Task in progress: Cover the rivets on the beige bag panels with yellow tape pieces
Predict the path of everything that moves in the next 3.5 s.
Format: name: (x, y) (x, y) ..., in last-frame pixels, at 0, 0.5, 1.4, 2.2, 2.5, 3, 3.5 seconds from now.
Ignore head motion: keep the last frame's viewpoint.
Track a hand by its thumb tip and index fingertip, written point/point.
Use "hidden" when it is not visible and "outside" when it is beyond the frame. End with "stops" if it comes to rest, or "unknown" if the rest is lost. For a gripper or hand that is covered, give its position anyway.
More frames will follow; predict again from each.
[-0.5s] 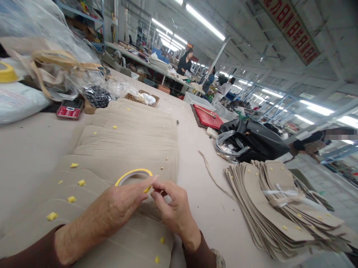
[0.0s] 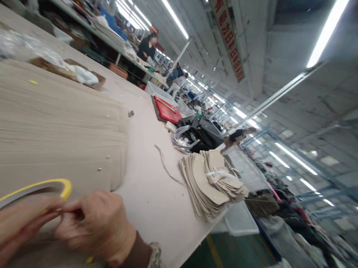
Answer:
yellow tape roll: hidden hidden (45, 198) (44, 199) (41, 200) (25, 203) (38, 208)
small yellow tape piece: hidden (107, 192) (89, 203) (91, 203) (89, 210) (86, 222) hidden
right hand: (73, 217)/(63, 218) (106, 191)/(107, 194) (93, 200)/(97, 207) (100, 203)/(97, 209) (97, 199)/(92, 207) (91, 207)/(85, 207) (87, 214)/(68, 225)

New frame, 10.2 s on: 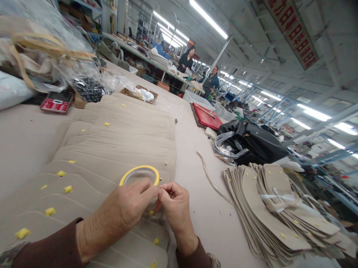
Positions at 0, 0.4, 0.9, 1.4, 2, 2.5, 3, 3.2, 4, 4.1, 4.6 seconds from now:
yellow tape roll: (139, 180) (136, 179) (135, 180) (134, 180) (137, 184) (138, 188) (144, 176) (139, 176) (137, 181) stops
left hand: (146, 194)/(149, 203) (143, 195)/(145, 201) (141, 197)/(143, 202) (138, 196)/(143, 202) (147, 195)/(158, 182) (147, 198)/(151, 202) (153, 191)/(155, 197) (147, 189)/(149, 194) (143, 196)/(146, 201) stops
right hand: (160, 189)/(159, 192) (162, 181)/(159, 184) (163, 178)/(165, 171) (161, 179)/(157, 182) (160, 195)/(154, 192) (162, 200)/(154, 204) (171, 184)/(171, 188) (169, 185)/(169, 190) (163, 196)/(158, 197) (164, 195)/(164, 187) (163, 195)/(160, 199)

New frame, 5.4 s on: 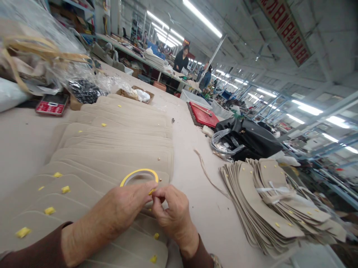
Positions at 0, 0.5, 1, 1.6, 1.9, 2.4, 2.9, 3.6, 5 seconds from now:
yellow tape roll: (139, 182) (137, 178) (137, 180) (134, 180) (131, 173) (134, 180) (132, 173) (131, 173) (133, 175)
small yellow tape piece: hidden hidden hidden hidden hidden hidden hidden (155, 181) (153, 195)
left hand: (148, 197)/(157, 194) (144, 193)/(149, 199) (143, 197)/(145, 201) (140, 193)/(145, 197) (140, 185)/(146, 187) (143, 193)/(153, 181) (141, 187)/(144, 195) (137, 186)/(141, 190) (141, 186)/(153, 174)
right hand: (160, 195)/(152, 202) (161, 184)/(161, 187) (160, 180)/(158, 184) (161, 181)/(156, 184) (157, 191)/(155, 194) (154, 191)/(147, 195) (156, 185)/(154, 188) (158, 183)/(156, 187) (156, 187)/(152, 188)

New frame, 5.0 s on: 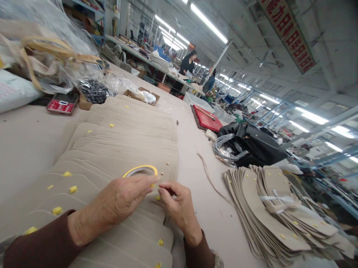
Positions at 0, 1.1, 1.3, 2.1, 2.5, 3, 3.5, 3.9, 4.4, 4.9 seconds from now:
left hand: (148, 189)/(159, 178) (143, 192)/(147, 198) (144, 192)/(146, 199) (139, 192)/(146, 198) (140, 188)/(147, 193) (148, 194)/(161, 186) (153, 186)/(156, 193) unknown
right hand: (162, 191)/(157, 191) (167, 175)/(165, 178) (163, 175)/(161, 179) (164, 176)/(160, 178) (160, 193)/(157, 199) (163, 193)/(154, 198) (166, 190)/(163, 191) (173, 183)/(172, 186) (168, 185)/(169, 190) (166, 197)/(162, 201)

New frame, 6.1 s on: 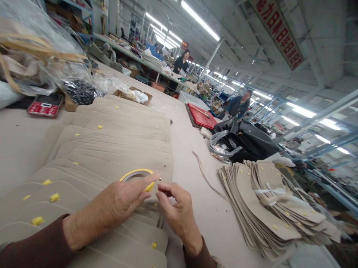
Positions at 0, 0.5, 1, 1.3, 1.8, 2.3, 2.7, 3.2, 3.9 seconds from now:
yellow tape roll: (138, 182) (137, 178) (136, 175) (134, 176) (132, 178) (131, 177) (134, 180) (136, 182) (134, 176)
small yellow tape piece: hidden hidden hidden hidden (159, 180) (157, 188) (153, 197) hidden hidden
right hand: (160, 194)/(155, 190) (155, 195)/(148, 193) (163, 176)/(164, 179) (160, 178)/(159, 182) (163, 180)/(163, 179) (161, 181)/(157, 185) (159, 191)/(154, 186) (159, 194)/(151, 196) (161, 187)/(164, 192)

